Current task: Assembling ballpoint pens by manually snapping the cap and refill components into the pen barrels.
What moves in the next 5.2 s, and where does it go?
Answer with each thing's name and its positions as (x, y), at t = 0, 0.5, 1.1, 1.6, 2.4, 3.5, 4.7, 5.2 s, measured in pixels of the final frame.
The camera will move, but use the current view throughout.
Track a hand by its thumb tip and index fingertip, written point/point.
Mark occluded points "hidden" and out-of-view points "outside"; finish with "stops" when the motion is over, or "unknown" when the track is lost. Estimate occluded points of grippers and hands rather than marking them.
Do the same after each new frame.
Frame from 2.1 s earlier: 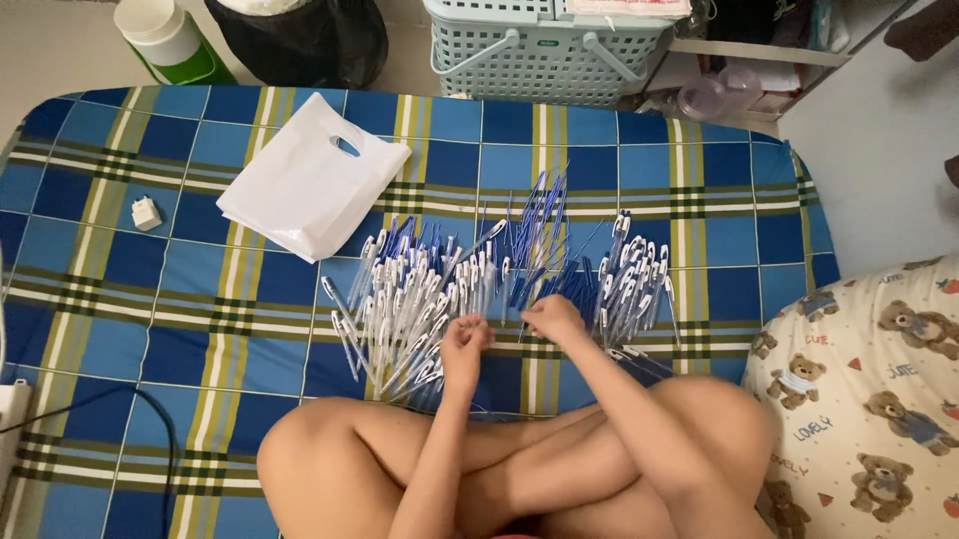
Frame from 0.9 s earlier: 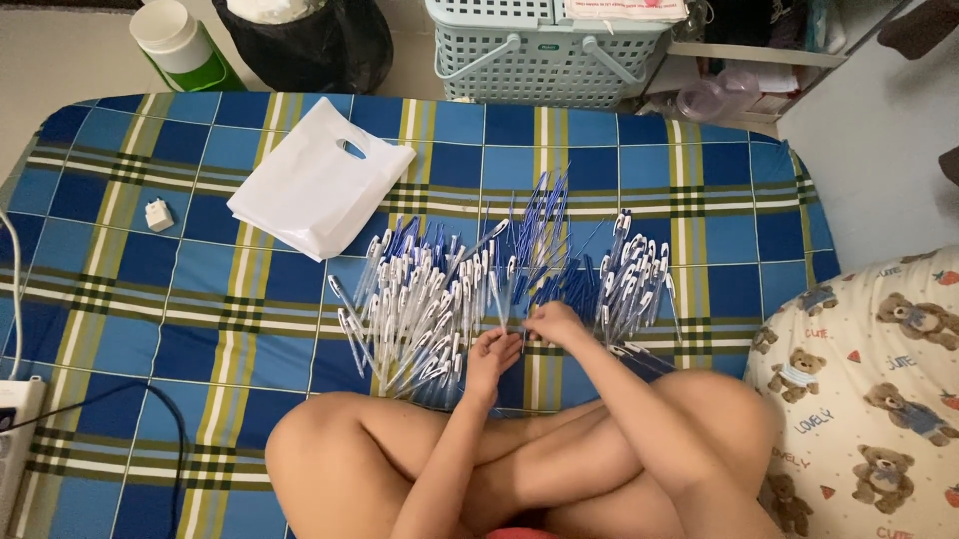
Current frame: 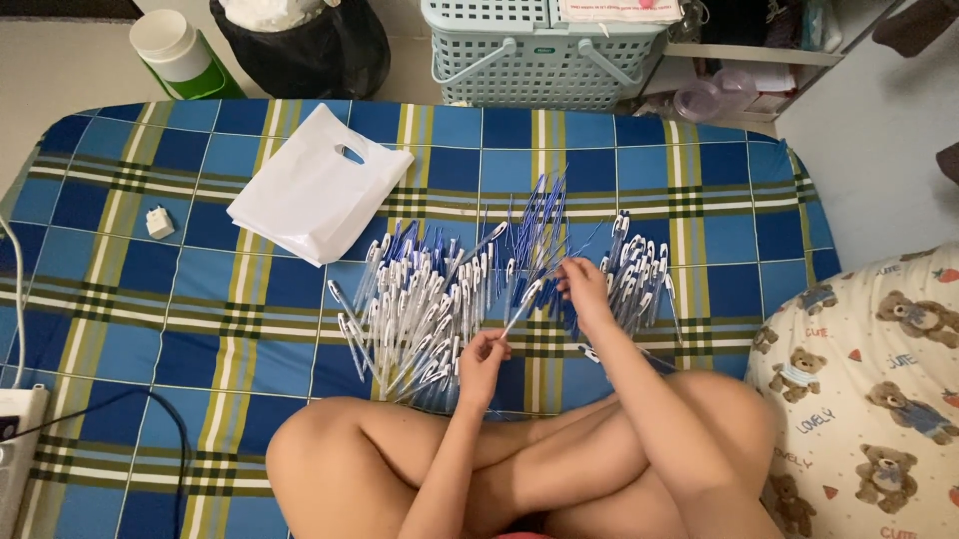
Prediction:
thin blue ink refill: (575, 252) (522, 280) (521, 298) (509, 304) hidden hidden hidden hidden
small blue pen cap: hidden hidden hidden (522, 292) (531, 301) stops
right hand: (565, 259)/(560, 265) (522, 293)/(517, 289) (525, 305)/(528, 302) (521, 300)/(520, 293) (530, 305)/(530, 289) (538, 290)/(534, 284) (536, 296)/(538, 297) (535, 293)/(536, 294)

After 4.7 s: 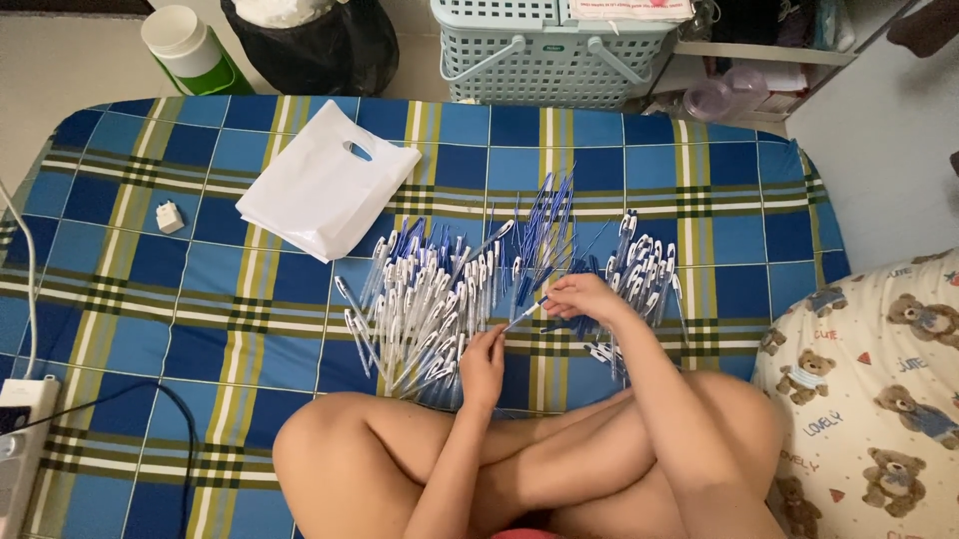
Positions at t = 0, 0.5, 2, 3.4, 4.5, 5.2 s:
clear pen barrel with white clip: (523, 316) (523, 313) (520, 315) (603, 313) hidden hidden
clear pen barrel with white clip: (515, 283) (515, 283) (515, 283) (515, 283) (501, 320) (506, 328)
thin blue ink refill: hidden hidden hidden hidden (513, 269) (536, 269)
left hand: (499, 331)/(504, 323) (500, 331)/(504, 322) (498, 330)/(502, 323) (516, 322)/(516, 314) (499, 345)/(500, 345) (501, 347)/(501, 346)
right hand: (542, 292)/(544, 293) (541, 288)/(543, 290) (538, 284)/(545, 300) (597, 292)/(610, 290) (504, 271)/(510, 270) (532, 279)/(539, 290)

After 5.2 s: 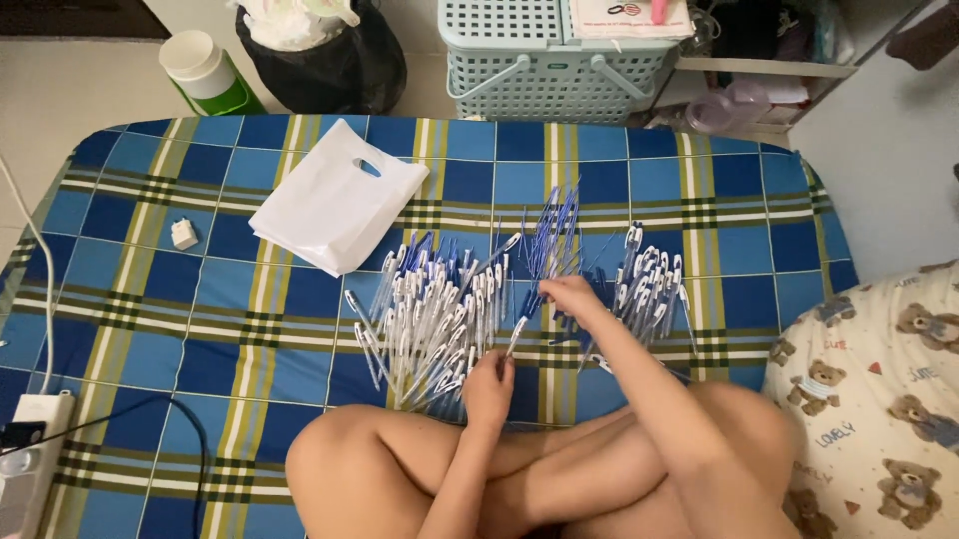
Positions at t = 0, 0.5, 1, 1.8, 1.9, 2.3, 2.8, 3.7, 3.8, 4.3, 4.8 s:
thin blue ink refill: (542, 280) (547, 295) (534, 309) hidden hidden hidden hidden hidden hidden hidden hidden
small blue pen cap: hidden hidden hidden (559, 327) (549, 317) (540, 315) (542, 319) (543, 323) stops
right hand: (539, 290)/(545, 300) (548, 300)/(548, 303) (532, 312)/(533, 312) (558, 342)/(560, 337) (549, 333)/(549, 322) (545, 316)/(540, 308) (550, 319)/(544, 312) (548, 321)/(538, 315) (546, 321)/(540, 309) (548, 310)/(547, 308) (546, 313)/(556, 324)

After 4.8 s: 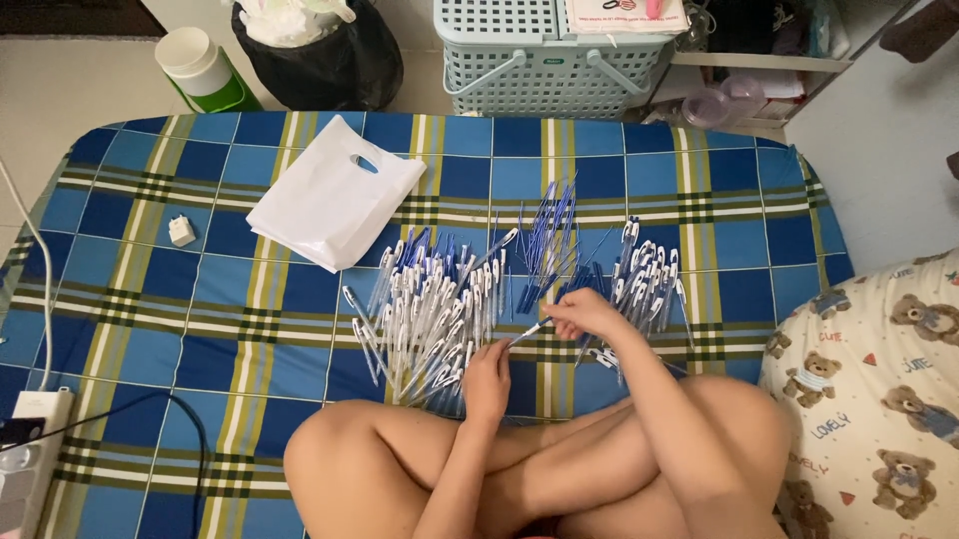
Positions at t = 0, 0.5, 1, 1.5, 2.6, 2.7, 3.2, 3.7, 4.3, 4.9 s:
clear pen barrel with white clip: (524, 334) (525, 332) (526, 330) (525, 331) (523, 331) (523, 331) (527, 336) (613, 302) hidden hidden
left hand: (504, 346)/(509, 337) (503, 345)/(507, 336) (506, 346)/(510, 336) (505, 345)/(510, 336) (506, 347)/(511, 336) (505, 348)/(510, 336) (523, 349)/(522, 334) (511, 326)/(507, 324) (520, 333)/(515, 333) (498, 306)/(493, 311)
right hand: (541, 307)/(552, 318) (542, 314)/(539, 302) (540, 303)/(549, 306) (533, 314)/(542, 319) (533, 316)/(533, 315) (533, 316)/(534, 316) (527, 310)/(529, 305) (613, 297)/(621, 289) (539, 287)/(546, 284) (541, 287)/(543, 289)

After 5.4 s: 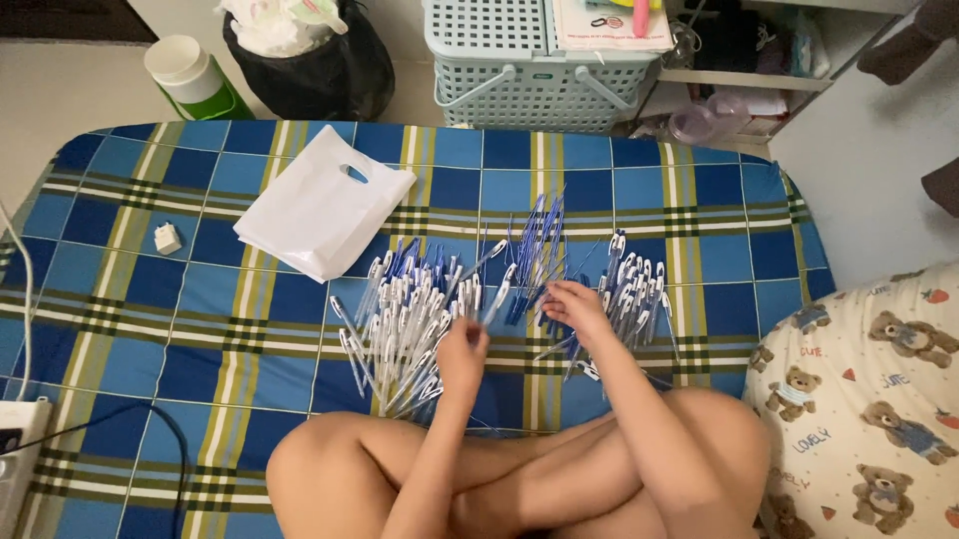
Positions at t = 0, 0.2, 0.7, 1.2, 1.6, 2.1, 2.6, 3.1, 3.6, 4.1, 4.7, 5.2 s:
clear pen barrel with white clip: (485, 314) (494, 324) (505, 339) (508, 340) (505, 337) (501, 336) (504, 339) (510, 342) (507, 342) (507, 340) (512, 343) (515, 344)
small blue pen cap: hidden hidden hidden hidden hidden hidden (551, 317) (541, 311) (532, 306) (528, 313) (530, 320) (528, 324)
left hand: (486, 332)/(479, 330) (481, 358)/(485, 343) (485, 360)/(491, 351) (488, 362)/(494, 351) (484, 361)/(490, 350) (485, 360)/(488, 350) (494, 361)/(493, 356) (496, 365)/(497, 359) (497, 363)/(497, 360) (494, 360)/(499, 354) (497, 365)/(502, 360) (499, 365)/(504, 361)
right hand: (549, 284)/(549, 283) (559, 280)/(562, 277) (563, 280)/(564, 276) (560, 281)/(563, 276) (549, 285)/(548, 281) (548, 291)/(548, 293) (547, 326)/(556, 326) (540, 310)/(548, 307) (532, 302)/(538, 298) (528, 308)/(529, 302) (535, 313)/(529, 306) (526, 319)/(527, 315)

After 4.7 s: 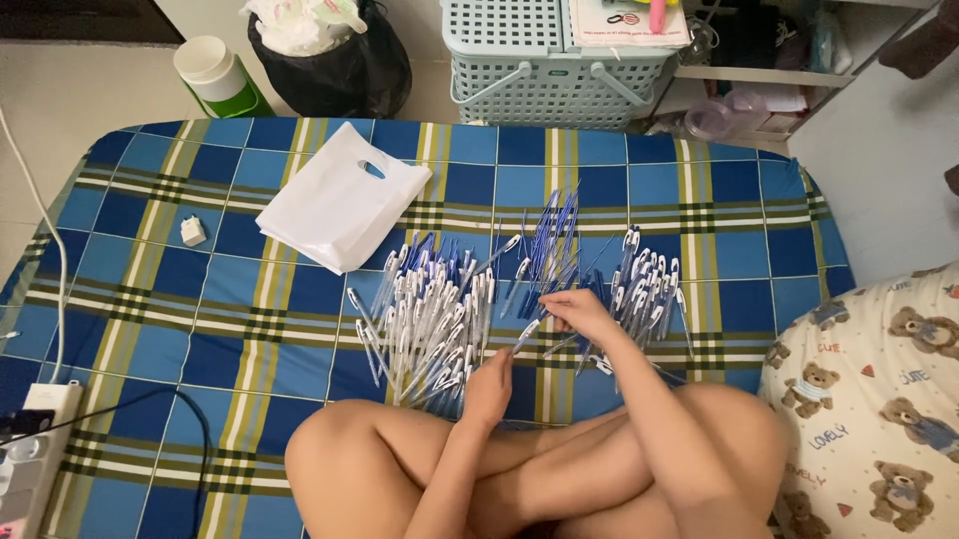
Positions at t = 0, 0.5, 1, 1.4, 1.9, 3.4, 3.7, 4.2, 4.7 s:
clear pen barrel with white clip: (524, 335) (528, 336) (522, 334) (521, 334) (523, 338) (553, 336) (617, 299) hidden hidden
left hand: (509, 356)/(515, 352) (512, 357)/(516, 353) (508, 354)/(515, 351) (508, 356)/(515, 352) (512, 356)/(517, 355) (529, 361)/(526, 354) (522, 337)/(522, 331) (493, 333)/(492, 324) (474, 399)/(477, 397)
right hand: (548, 306)/(542, 300) (539, 311)/(540, 308) (533, 312)/(535, 309) (529, 312)/(528, 308) (531, 316)/(529, 314) (543, 308)/(543, 287) (606, 297)/(617, 279) (553, 271)/(557, 274) (549, 270)/(563, 289)

